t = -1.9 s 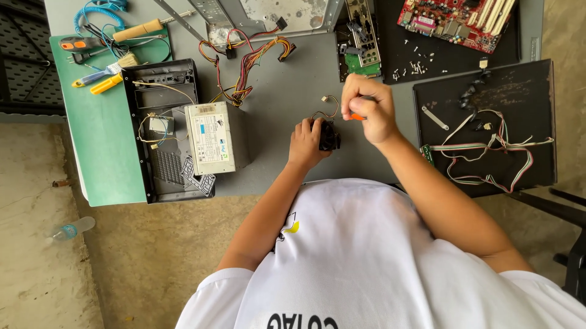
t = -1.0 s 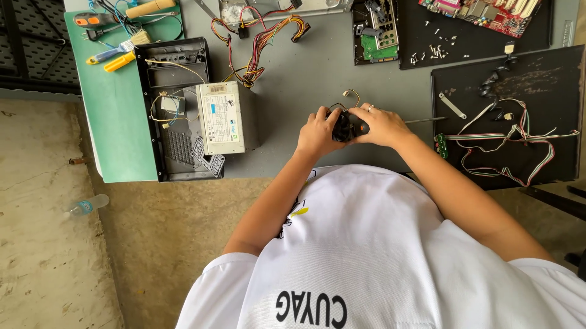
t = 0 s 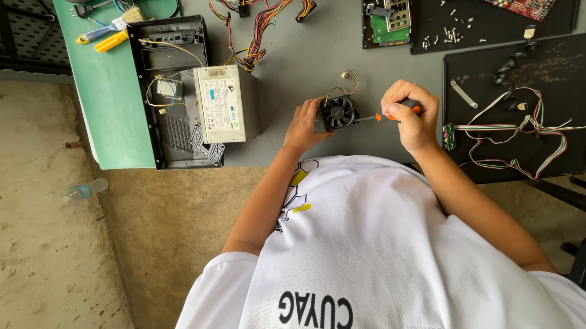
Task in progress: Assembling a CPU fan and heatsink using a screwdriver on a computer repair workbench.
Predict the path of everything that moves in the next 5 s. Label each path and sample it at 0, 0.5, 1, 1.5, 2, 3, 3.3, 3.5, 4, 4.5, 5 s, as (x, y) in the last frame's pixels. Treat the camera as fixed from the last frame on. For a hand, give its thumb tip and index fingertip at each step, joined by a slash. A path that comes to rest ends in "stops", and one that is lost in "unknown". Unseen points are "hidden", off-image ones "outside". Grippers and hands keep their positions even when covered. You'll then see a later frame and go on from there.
orange and black screwdriver: (385, 116) (381, 117) (377, 114) (368, 127) (376, 120) (438, 105) (413, 109) (403, 101) (401, 110) stops
black CPU fan: (338, 112) (336, 113) (334, 112) (334, 113) (341, 113) (329, 60) (328, 47) (322, 51) stops
metal retention clip with black lever: hidden hidden hidden hidden hidden (341, 114) (341, 114) (340, 113) (340, 102) (415, 98) (439, 118)
left hand: (332, 136)/(323, 99) (332, 135)/(322, 98) (331, 135)/(322, 100) (329, 135)/(320, 101) (344, 134)/(331, 100) (335, 82)/(319, 48) (332, 77)/(314, 30) (332, 121)/(318, 110) (320, 111)/(318, 105) (347, 106)/(350, 102) (361, 143)/(364, 141)
right hand: (389, 106)/(388, 113) (380, 106)/(396, 97) (374, 121)/(392, 100) (381, 124)/(382, 105) (396, 113)/(384, 100) (477, 111)/(464, 112) (421, 134)/(431, 117) (406, 121)/(410, 115) (363, 101)/(371, 93) (420, 112)/(467, 63) (466, 115)/(510, 95)

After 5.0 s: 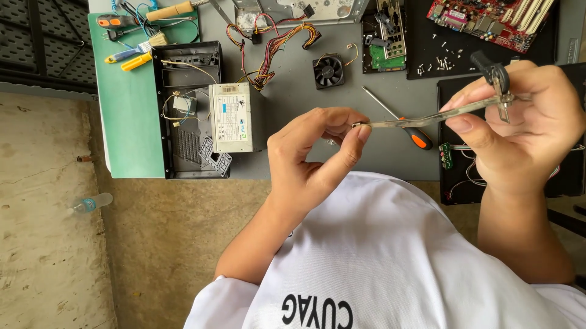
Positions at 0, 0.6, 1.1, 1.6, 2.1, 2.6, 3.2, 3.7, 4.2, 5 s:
metal retention clip with black lever: (432, 119) (433, 134) (435, 124) (431, 126) (434, 135) (428, 140) (427, 141) (437, 141) (340, 126) (342, 129)
left hand: (362, 129)/(364, 127) (364, 134)/(366, 128) (381, 158)/(366, 112) (377, 160)/(369, 125) (370, 157)/(362, 129) (363, 156)/(358, 132) (362, 151)/(358, 132) (370, 156)/(360, 141) (324, 132)/(322, 126) (323, 132)/(319, 132)
right hand: (455, 113)/(492, 96) (500, 161)/(496, 115) (493, 138)/(488, 109) (492, 135)/(477, 104) (486, 137)/(490, 113) (477, 142)/(478, 124) (477, 146)/(479, 130) (481, 143)/(494, 118) (359, 118)/(359, 115) (355, 126)/(361, 120)

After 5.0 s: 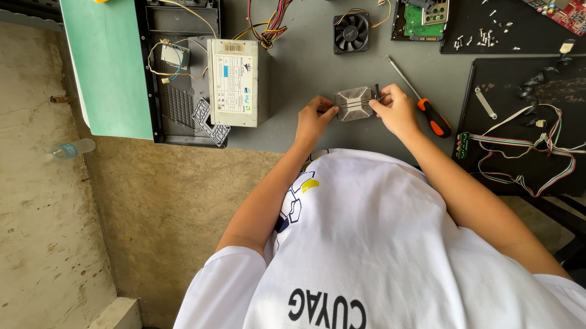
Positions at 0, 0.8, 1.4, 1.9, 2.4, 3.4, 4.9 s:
finned aluminium heatsink: (354, 104) (355, 105) (356, 105) (411, 72) (519, 147) (466, 159) (360, 96)
metal retention clip with black lever: (356, 104) (357, 104) (358, 104) (405, 78) (483, 134) (457, 147) (433, 109)
left hand: (337, 108)/(332, 106) (337, 108)/(336, 104) (335, 107)/(335, 103) (363, 85)/(357, 74) (402, 148)/(402, 107) (392, 163)/(393, 121) (372, 101)/(373, 108)
right hand: (372, 103)/(380, 97) (373, 103)/(379, 99) (374, 102)/(373, 96) (433, 73)/(438, 62) (526, 134)/(560, 73) (490, 135)/(524, 126) (439, 105)/(469, 72)

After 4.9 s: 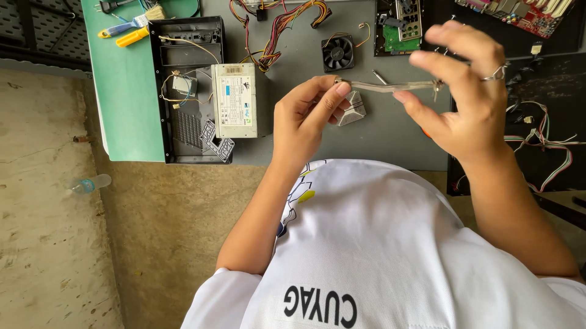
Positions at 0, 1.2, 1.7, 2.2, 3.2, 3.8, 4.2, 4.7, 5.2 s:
orange and black screwdriver: (403, 99) (403, 99) (403, 99) (403, 99) (403, 99) (402, 110) stops
finned aluminium heatsink: (351, 109) (351, 109) (351, 109) (351, 109) (351, 109) (351, 109) (326, 89) hidden hidden
metal retention clip with black lever: (392, 88) (411, 123) (424, 150) (438, 150) (505, 80) (507, 75) stops
left hand: (343, 88)/(347, 97) (407, 129)/(385, 119) (398, 157)/(381, 131) (385, 144)/(382, 137) (330, 147)/(318, 137) (346, 136)/(336, 92) (319, 113)/(319, 75) (331, 83)/(332, 35) (332, 74)/(333, 26)
right hand: (400, 87)/(418, 56) (424, 127)/(433, 121) (461, 165)/(470, 143) (454, 163)/(507, 140) (473, 108)/(479, 101) (400, 128)/(413, 119) stops

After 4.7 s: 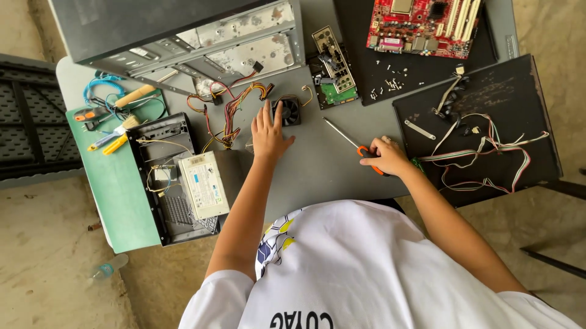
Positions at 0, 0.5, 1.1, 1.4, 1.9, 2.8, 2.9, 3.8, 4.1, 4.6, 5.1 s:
black CPU fan: (286, 111) (286, 110) (260, 131) (261, 138) (306, 156) (305, 161) (306, 159) (309, 164) stops
left hand: (292, 139)/(279, 103) (291, 130)/(280, 92) (272, 144)/(246, 123) (271, 154)/(247, 131) (309, 175)/(292, 138) (302, 179)/(288, 151) (301, 179)/(288, 149) (313, 185)/(295, 150) (312, 179)/(297, 150) (316, 180)/(298, 151) (311, 182)/(296, 155)
right hand: (361, 164)/(372, 154) (361, 163)/(372, 154) (361, 163)/(371, 154) (361, 163)/(371, 154) (361, 161)/(371, 150) (319, 159)/(321, 151) (321, 158)/(323, 150) (412, 109)/(404, 100) (407, 95)/(404, 92) (360, 110)/(365, 107) (365, 135)/(369, 125)

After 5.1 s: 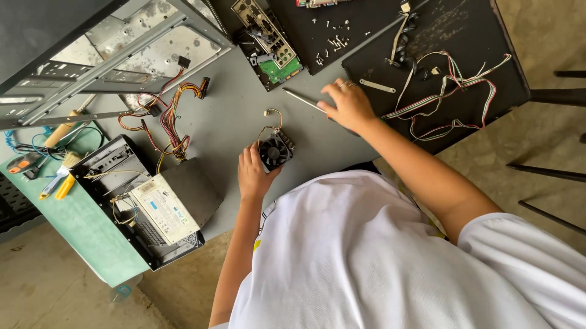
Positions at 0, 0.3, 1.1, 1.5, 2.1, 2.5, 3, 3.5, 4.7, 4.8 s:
black CPU fan: (274, 153) (273, 153) (249, 157) (239, 161) (276, 152) (236, 162) (186, 168) (171, 245) (198, 222) (200, 222)
finned aluminium heatsink: (285, 143) (285, 143) (285, 143) (285, 143) (297, 135) (283, 136) (280, 137) (303, 139) (309, 153) (308, 153)
left hand: (281, 168)/(257, 145) (283, 165)/(256, 145) (262, 164)/(227, 152) (253, 169)/(215, 160) (289, 167)/(256, 146) (257, 173)/(222, 162) (175, 192)/(188, 151) (149, 293)/(182, 231) (197, 277)/(186, 198) (198, 275)/(186, 197)
right hand: (323, 104)/(324, 92) (380, 47)/(374, 43) (319, 138)/(318, 137) (324, 147)/(324, 144) (290, 166)/(268, 127) (281, 165)/(261, 132) (261, 192)/(250, 131) (286, 233)/(270, 123) (283, 239)/(270, 121) (282, 239)/(270, 122)

